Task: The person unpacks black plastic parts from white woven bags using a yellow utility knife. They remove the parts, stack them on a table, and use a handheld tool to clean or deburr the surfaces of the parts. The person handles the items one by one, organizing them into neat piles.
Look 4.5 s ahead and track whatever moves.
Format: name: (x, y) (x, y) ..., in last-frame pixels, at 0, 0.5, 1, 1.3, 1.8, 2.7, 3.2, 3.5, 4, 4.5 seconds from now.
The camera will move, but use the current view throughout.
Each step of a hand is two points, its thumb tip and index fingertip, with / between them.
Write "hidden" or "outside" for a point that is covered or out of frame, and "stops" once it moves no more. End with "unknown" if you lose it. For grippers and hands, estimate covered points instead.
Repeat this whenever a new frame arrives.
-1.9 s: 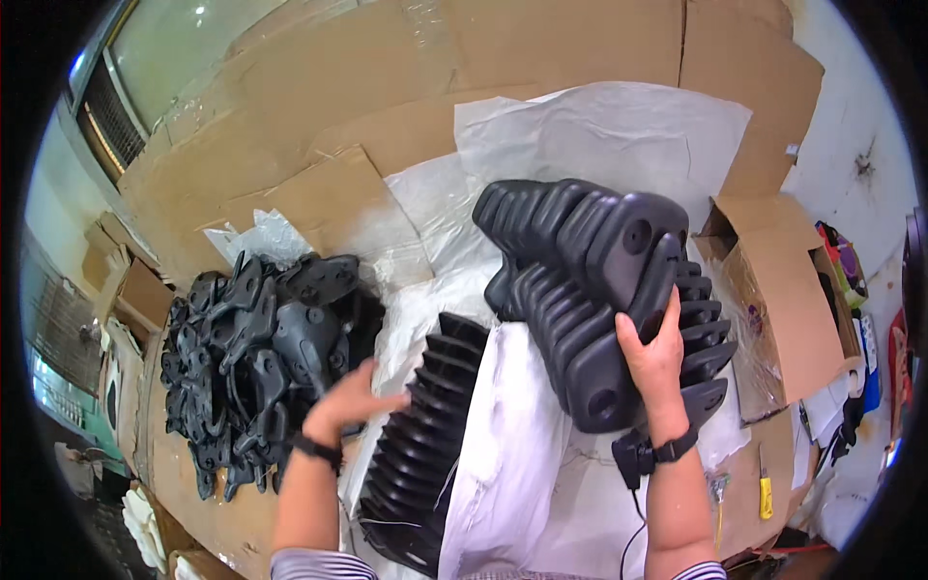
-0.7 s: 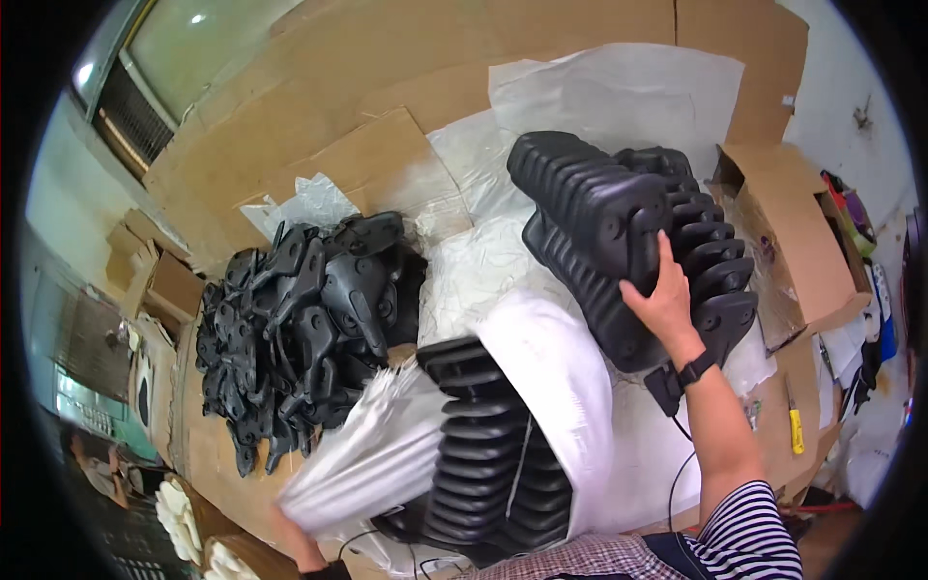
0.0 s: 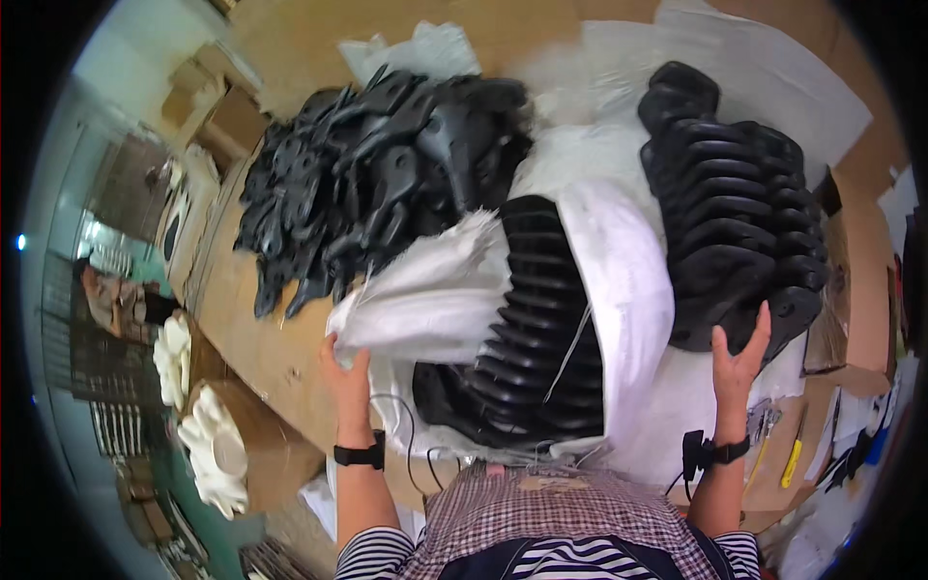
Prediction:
white woven bag: (508, 312) (463, 345) stops
stack of black plastic parts: (508, 399) (508, 397) (511, 413) (497, 426) (491, 437) (410, 479) (742, 397) (746, 370) (727, 383) (727, 383)
left hand: (363, 348)/(337, 332) (460, 383)/(437, 383) (413, 397)/(401, 392) (408, 464)/(400, 452) (446, 441)/(450, 437) (365, 473)/(353, 421) (723, 360)/(733, 318) (715, 356)/(682, 322) (655, 401)/(654, 370) (512, 385)/(514, 378)
right hand: (721, 331)/(762, 303) (555, 434)/(558, 395) (576, 434)/(566, 380) (573, 415)/(573, 373) (516, 428)/(540, 400) (484, 554)/(525, 469) (687, 464)/(752, 442) (687, 437)/(734, 428) (738, 460)/(753, 445) (629, 430)/(631, 404)

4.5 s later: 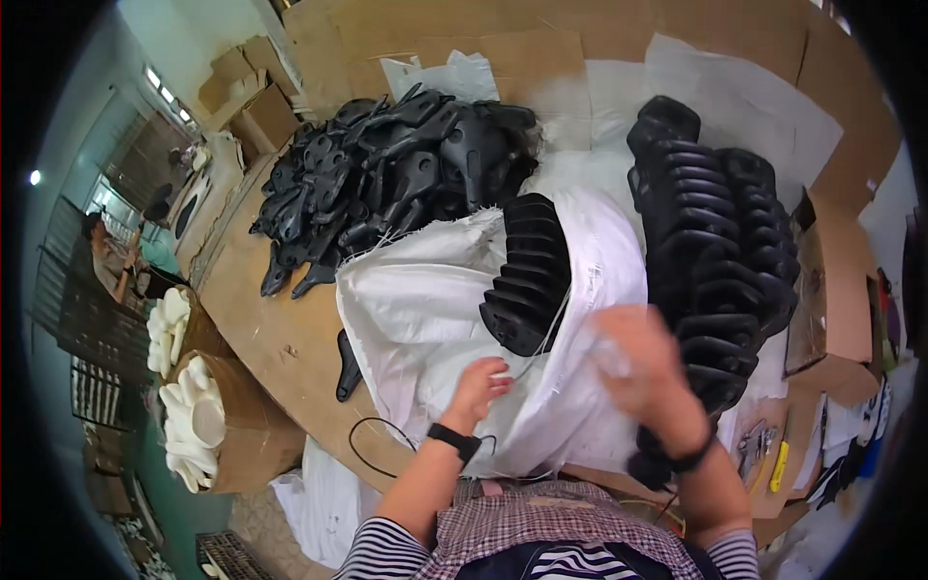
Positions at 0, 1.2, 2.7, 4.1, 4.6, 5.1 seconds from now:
stack of black plastic parts: (529, 275) (544, 275) (408, 297) (429, 384) (434, 245) (610, 134)
left hand: (501, 361)/(504, 358) (554, 354)/(570, 362) (386, 378)/(396, 356) (378, 423)/(386, 421) (335, 250)/(362, 238) (571, 112)/(580, 112)
right hand: (610, 365)/(610, 335) (573, 207)/(572, 205) (490, 259)/(481, 232) (461, 377)/(457, 369) (492, 370)/(540, 263) (583, 196)/(657, 169)

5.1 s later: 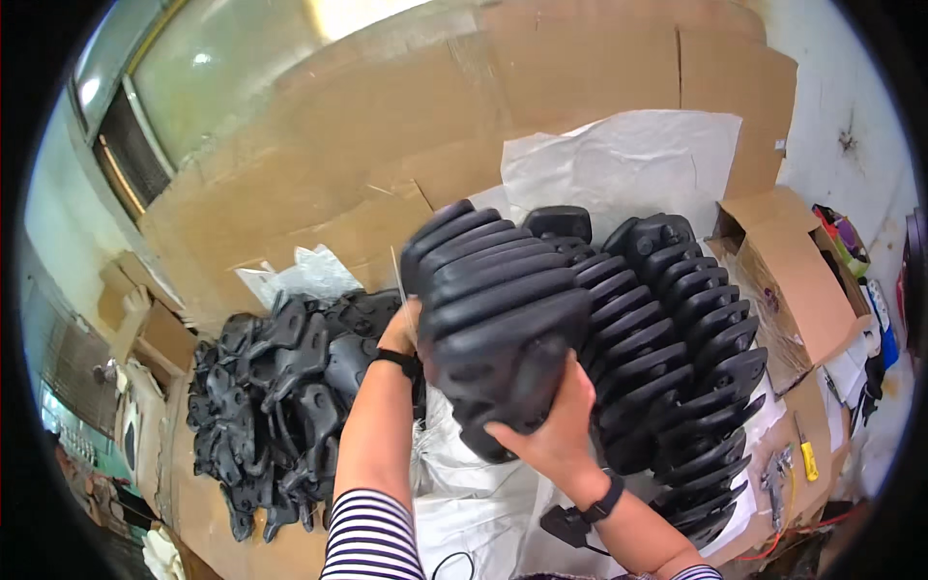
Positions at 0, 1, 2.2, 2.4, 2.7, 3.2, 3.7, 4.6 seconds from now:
white woven bag: (471, 500) (471, 500) outside outside outside outside outside outside
left hand: (439, 298)/(449, 285) outside outside/(348, 578) outside outside outside outside outside
right hand: (492, 425)/(566, 352) (508, 366)/(550, 326) (422, 431)/(426, 388) (390, 330)/(387, 300) (400, 286)/(405, 273) (388, 568)/(365, 554) outside outside

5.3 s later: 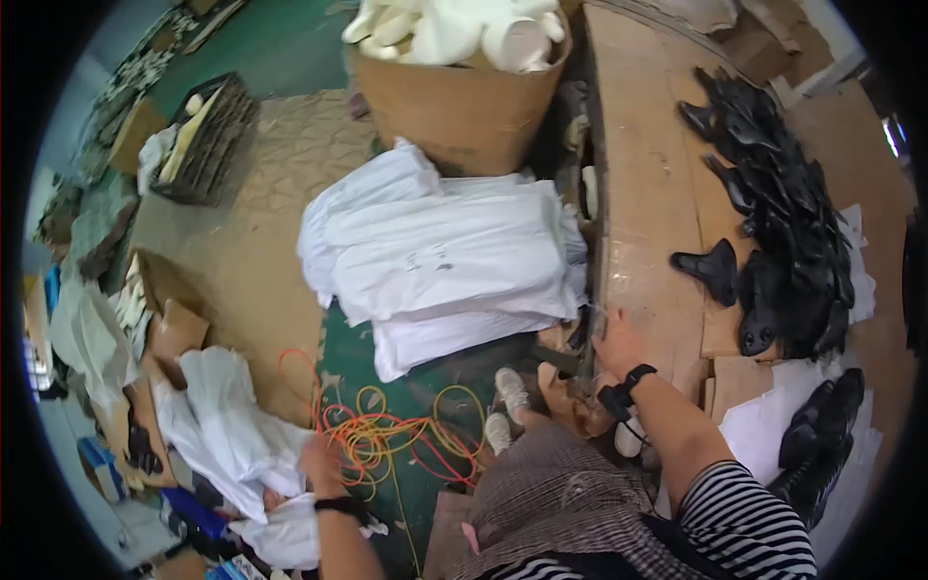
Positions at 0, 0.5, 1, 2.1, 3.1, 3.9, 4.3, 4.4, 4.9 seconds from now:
white woven bag with handwriting: (450, 254) (450, 254) (450, 254) (457, 258) (696, 363) (675, 316) (677, 328) (677, 327) (725, 308)
yellow utility knife: outside outside outside outside outside outside outside outside (736, 263)
left hand: (312, 428)/(312, 422) (441, 401)/(439, 397) (460, 401)/(457, 395) (413, 304)/(424, 312) (301, 334)/(382, 363) (663, 310)/(648, 299) (636, 302)/(607, 290) (633, 286)/(596, 274) (641, 295)/(633, 299)
right hand: (606, 339)/(617, 310) (467, 366)/(472, 366) (577, 416)/(574, 394) (568, 308)/(568, 307) (802, 501)/(803, 493) outside outside outside/(728, 577) (728, 294)/(730, 256)

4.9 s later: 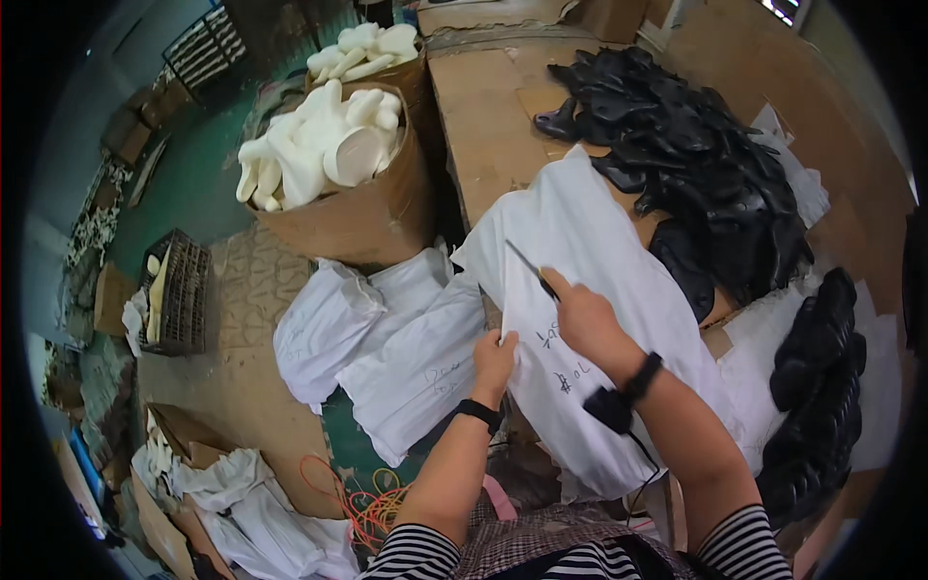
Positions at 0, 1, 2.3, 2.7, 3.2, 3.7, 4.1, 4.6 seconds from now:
white woven bag with handwriting: (594, 312) (603, 352) (617, 418) (622, 420) (632, 412) (617, 394) (625, 396) (633, 390)
yellow utility knife: (548, 286) (625, 465) (629, 504) (637, 514) (609, 514) (603, 517) (628, 536) (642, 537)
left hand: (512, 335)/(510, 340) (544, 405)/(554, 387) (572, 502)/(568, 499) (555, 506)/(554, 502) (552, 510)/(553, 505) (516, 503)/(517, 498) (556, 474)/(550, 466) (606, 443)/(597, 457)
right hand: (569, 309)/(557, 273) (646, 483)/(633, 453) (650, 522)/(637, 502) (656, 518)/(640, 503) (622, 527)/(614, 506) (617, 535)/(614, 513) (633, 549)/(639, 536) (639, 540)/(648, 534)

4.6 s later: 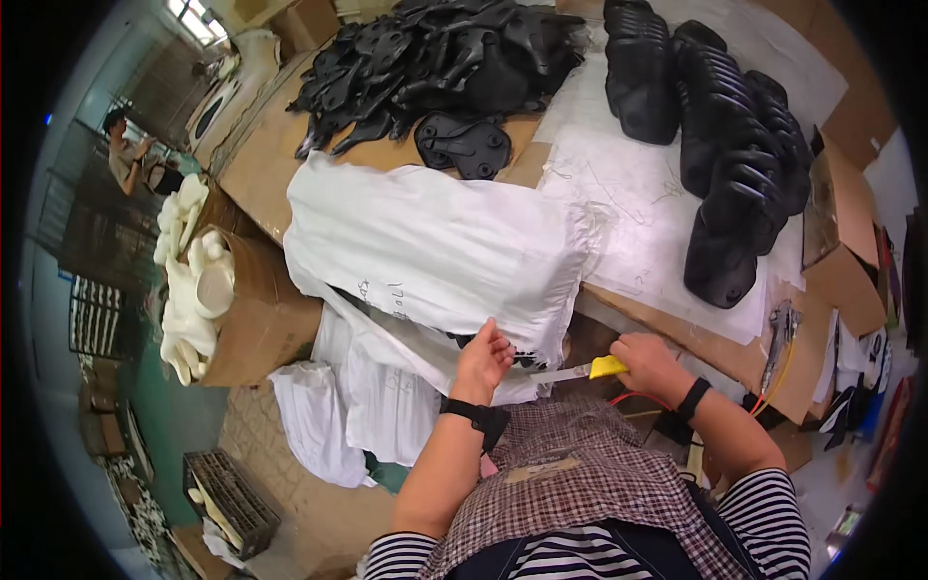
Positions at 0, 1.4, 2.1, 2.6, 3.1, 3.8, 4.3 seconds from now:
white woven bag with handwriting: (435, 261) (436, 203) (460, 180) (452, 165) (440, 145) (489, 196) (450, 214)
yellow utility knife: (597, 368) (597, 250) (583, 200) (521, 168) (535, 99) (821, 321) (819, 320)
left hand: (492, 316)/(500, 333) (468, 204)/(465, 220) (434, 182)/(437, 194) (358, 129)/(365, 138) (258, 82)/(259, 96) (371, 208)/(377, 205) (428, 217)/(427, 229)
right hand: (620, 370)/(620, 358) (621, 265)/(624, 254) (600, 214)/(595, 208) (547, 180)/(543, 174) (558, 123)/(559, 118) (811, 326)/(802, 331) (629, 229)/(624, 217)

